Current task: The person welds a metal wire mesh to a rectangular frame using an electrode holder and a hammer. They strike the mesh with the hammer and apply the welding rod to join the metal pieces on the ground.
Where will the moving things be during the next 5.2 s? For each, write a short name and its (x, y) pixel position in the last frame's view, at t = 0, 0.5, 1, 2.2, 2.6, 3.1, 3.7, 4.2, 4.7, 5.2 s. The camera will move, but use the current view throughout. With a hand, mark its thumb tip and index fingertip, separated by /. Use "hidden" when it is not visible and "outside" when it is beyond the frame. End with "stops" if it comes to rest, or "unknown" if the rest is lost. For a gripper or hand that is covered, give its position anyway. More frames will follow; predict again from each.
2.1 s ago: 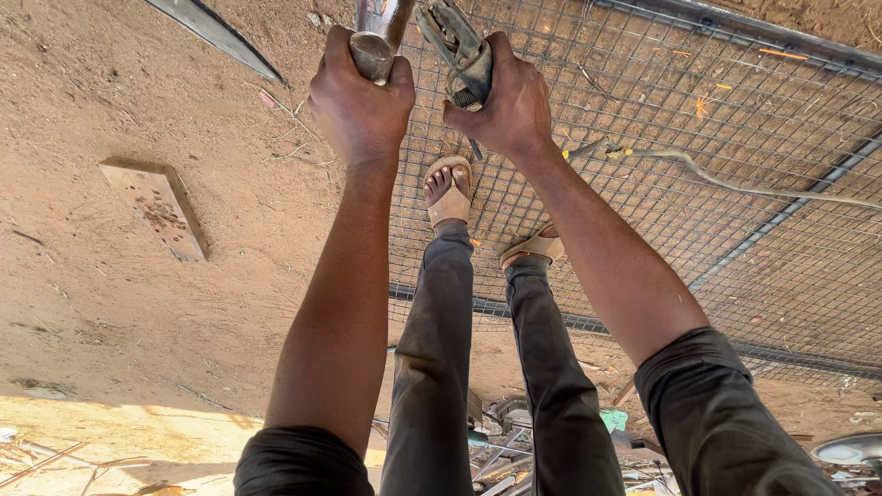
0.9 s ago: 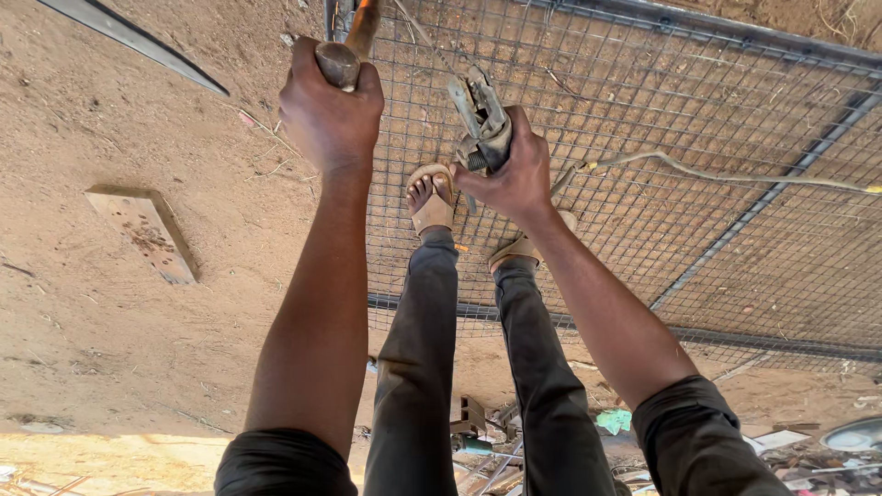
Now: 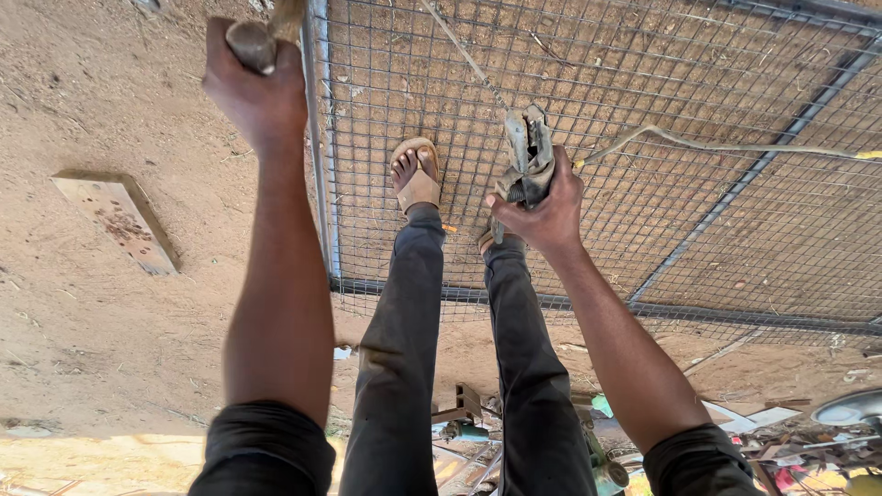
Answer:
wooden-handled hammer: (267, 34) (313, 91) (334, 266) (370, 378) (340, 368) (331, 354) (328, 336) (332, 334) (332, 343) (337, 338)
electrode holder with welding rod: (529, 157) (533, 160) (555, 192) (506, 325) (433, 349) (386, 373) (379, 342) (371, 336) (356, 335) (358, 337)
left hand: (268, 44)/(256, 35) (333, 121)/(303, 108) (346, 277)/(330, 268) (382, 384)/(368, 387) (356, 378)/(344, 382) (342, 361)/(334, 366) (338, 342)/(326, 345) (344, 342)/(334, 345) (344, 351)/(335, 355) (348, 346)/(343, 350)
right hand: (493, 188)/(533, 144) (495, 195)/(529, 158) (514, 229)/(548, 191) (489, 362)/(499, 311) (434, 384)/(432, 344) (391, 399)/(381, 364) (388, 372)/(379, 341) (376, 366)/(372, 336) (362, 365)/(359, 333) (370, 368)/(359, 330)

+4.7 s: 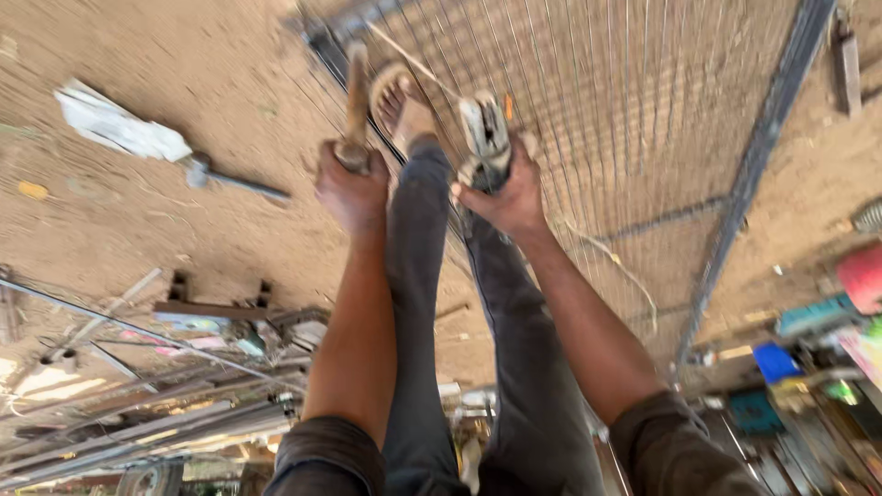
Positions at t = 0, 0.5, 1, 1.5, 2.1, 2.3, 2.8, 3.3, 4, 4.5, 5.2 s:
wooden-handled hammer: (354, 124) (365, 124) (415, 90) outside outside outside outside outside outside outside outside
electrode holder with welding rod: (485, 142) (575, 148) (681, 91) (850, 4) outside outside outside outside outside outside outside
left hand: (368, 149)/(344, 145) (375, 148)/(359, 148) (429, 116)/(412, 122) outside outside outside outside outside outside outside outside
right hand: (455, 187)/(484, 143) (541, 197)/(577, 141) (641, 145)/(681, 84) (790, 44)/(841, 3) (789, 10)/outside outside outside outside outside outside outside

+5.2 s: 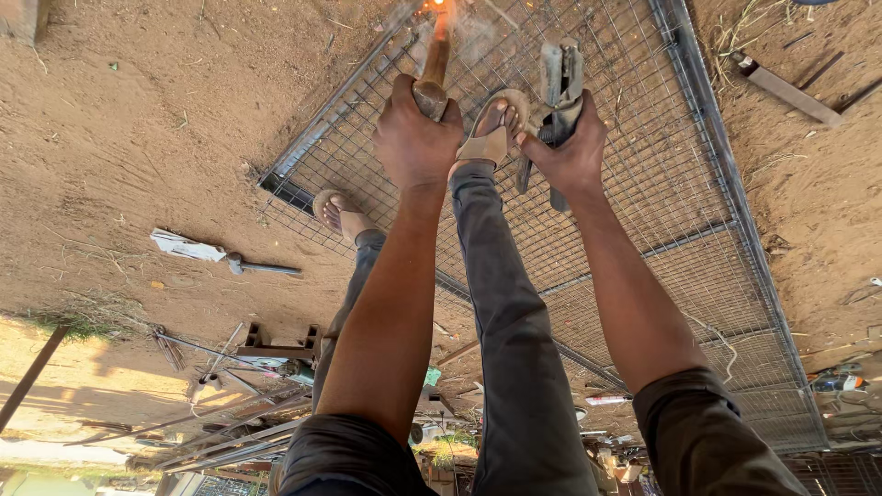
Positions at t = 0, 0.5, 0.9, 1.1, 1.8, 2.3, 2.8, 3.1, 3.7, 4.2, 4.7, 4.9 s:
wooden-handled hammer: (434, 76) (462, 64) (482, 46) (483, 35) (479, 47) (482, 44) (482, 38) (481, 38) (481, 44) (471, 64) (385, 162) (328, 209)
electrode holder with welding rod: (558, 96) (597, 79) (595, 76) (593, 68) (576, 52) (582, 48) (589, 40) (589, 37) (578, 38) (590, 78) (501, 152) (443, 189)
left hand: (449, 101)/(418, 87) (479, 90)/(448, 81) (502, 69)/(472, 49) (501, 63)/(472, 39) (495, 77)/(467, 57) (500, 72)/(468, 52) (501, 66)/(468, 42) (501, 70)/(468, 45) (491, 55)/(468, 50) (496, 94)/(465, 75) (403, 184)/(378, 172) (346, 226)/(328, 220)
right hand: (522, 134)/(557, 96) (550, 118)/(588, 84) (555, 112)/(598, 75) (551, 104)/(588, 75) (539, 92)/(575, 58) (545, 88)/(577, 55) (557, 79)/(587, 47) (556, 77)/(588, 46) (545, 79)/(581, 47) (547, 119)/(582, 80) (471, 189)/(494, 144) (427, 223)/(441, 179)

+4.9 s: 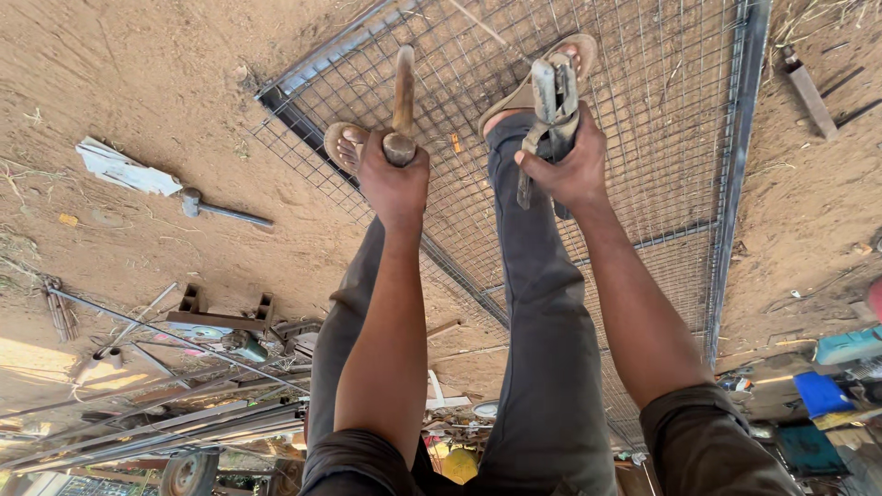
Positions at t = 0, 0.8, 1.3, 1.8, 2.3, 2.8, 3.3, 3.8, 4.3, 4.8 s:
wooden-handled hammer: (401, 116) (417, 85) (410, 85) (409, 93) (408, 93) (408, 94) (409, 97) (390, 129) (296, 154) (306, 135)
electrode holder with welding rod: (554, 110) (514, 81) (492, 71) (489, 70) (487, 69) (488, 69) (482, 73) (481, 102) (403, 129) (402, 114)
left hand: (418, 142)/(398, 130) (430, 103)/(413, 109) (425, 110)/(403, 112) (422, 113)/(398, 114) (421, 111)/(396, 112) (425, 112)/(401, 115) (427, 115)/(403, 115) (401, 147)/(384, 148) (308, 166)/(297, 179) (319, 154)/(302, 157)
right hand: (522, 150)/(553, 98) (493, 126)/(516, 89) (477, 114)/(499, 83) (471, 115)/(494, 81) (471, 113)/(494, 79) (469, 113)/(492, 80) (467, 119)/(491, 80) (465, 144)/(478, 109) (390, 168)/(406, 136) (389, 154)/(408, 124)

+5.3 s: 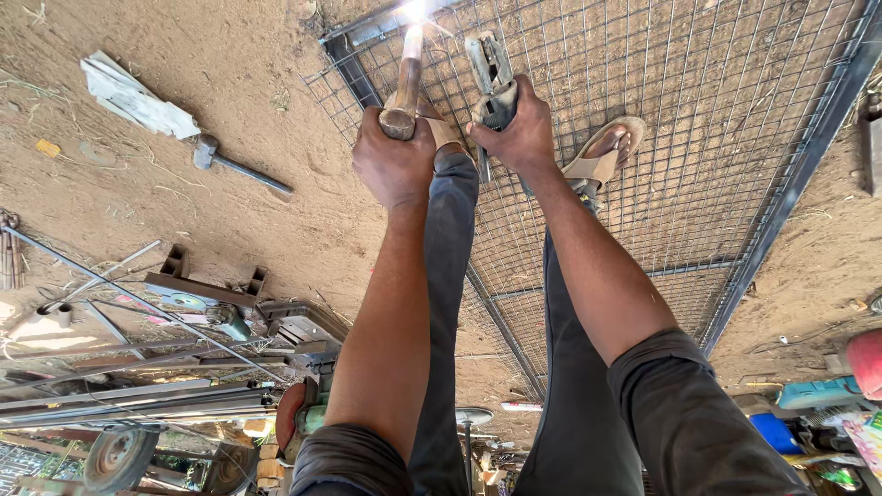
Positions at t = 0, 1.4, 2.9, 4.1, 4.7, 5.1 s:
wooden-handled hammer: (404, 96) (403, 96) (385, 158) (390, 152) (414, 128) (408, 89)
electrode holder with welding rod: (492, 83) (490, 80) (597, 166) (609, 151) (625, 147) (606, 145)
left hand: (417, 119)/(391, 120) (421, 107)/(382, 113) (368, 175)/(357, 175) (373, 163)/(354, 162) (398, 134)/(374, 132) (390, 98)/(370, 98)
right hand: (472, 125)/(499, 92) (470, 124)/(499, 90) (547, 196)/(592, 158) (556, 177)/(602, 141) (571, 170)/(612, 139) (561, 176)/(594, 141)

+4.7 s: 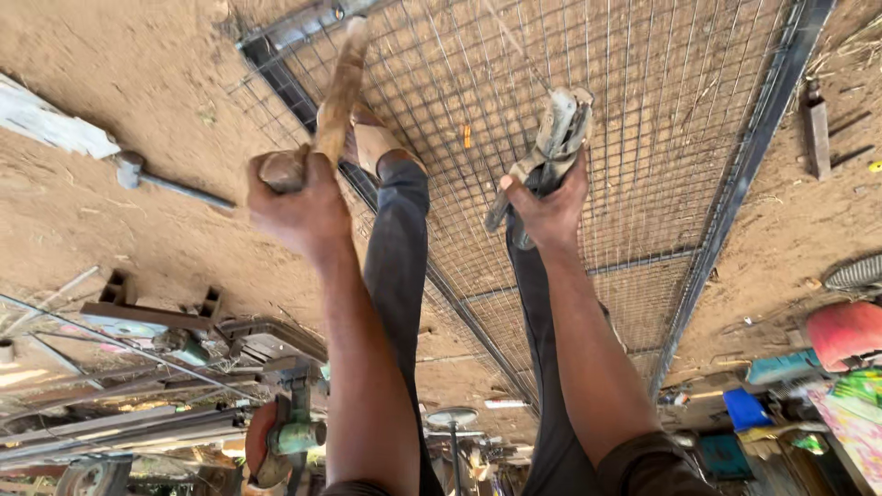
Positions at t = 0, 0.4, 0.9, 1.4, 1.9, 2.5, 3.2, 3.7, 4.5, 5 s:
wooden-handled hammer: (325, 138) (314, 95) (309, 75) (314, 71) (316, 68) (310, 57) (316, 36) (323, 44) (373, 176) (237, 178)
electrode holder with welding rod: (557, 143) (536, 143) (464, 81) (456, 75) (479, 78) (430, 90) (441, 67) (427, 74) (506, 114) (420, 141)
left hand: (306, 146)/(279, 146) (292, 106)/(272, 107) (302, 87)/(255, 82) (308, 85)/(261, 79) (313, 79)/(266, 72) (312, 60)/(261, 55) (319, 42)/(292, 42) (330, 48)/(291, 43) (366, 199)/(351, 188) (240, 203)/(226, 201)
right hand: (503, 172)/(544, 135) (492, 179)/(523, 139) (435, 124)/(467, 94) (429, 117)/(459, 87) (455, 95)/(468, 81) (411, 140)/(447, 103) (422, 116)/(452, 81) (420, 123)/(453, 71) (478, 151)/(510, 111) (394, 183)/(423, 144)

